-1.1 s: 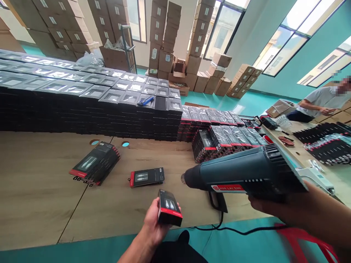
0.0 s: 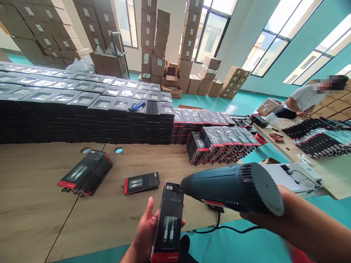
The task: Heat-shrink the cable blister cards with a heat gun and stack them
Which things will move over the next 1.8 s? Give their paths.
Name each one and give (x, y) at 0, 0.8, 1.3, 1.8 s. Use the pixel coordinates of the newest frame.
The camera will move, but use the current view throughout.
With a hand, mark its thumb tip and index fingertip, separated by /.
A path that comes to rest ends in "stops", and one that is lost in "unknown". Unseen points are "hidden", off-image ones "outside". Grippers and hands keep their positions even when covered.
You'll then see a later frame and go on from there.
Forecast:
black and red cable box: (169, 223) (167, 209) (165, 202) (165, 202)
left hand: (157, 199)/(179, 202) (149, 192)/(172, 196) (143, 188)/(169, 185) (146, 187)/(171, 185)

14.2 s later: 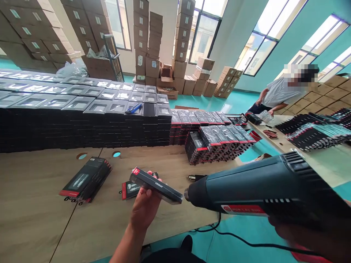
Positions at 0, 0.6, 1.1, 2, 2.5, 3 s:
teal heat gun: hidden hidden hidden (222, 173) (224, 208) (213, 180)
black and red cable box: (157, 186) (164, 193) (169, 199) (171, 213) (164, 194) (167, 205)
left hand: (149, 189)/(149, 173) (139, 185)/(161, 176) (152, 185)/(173, 182) (149, 192)/(175, 192) (142, 188)/(169, 184) (147, 187)/(171, 185)

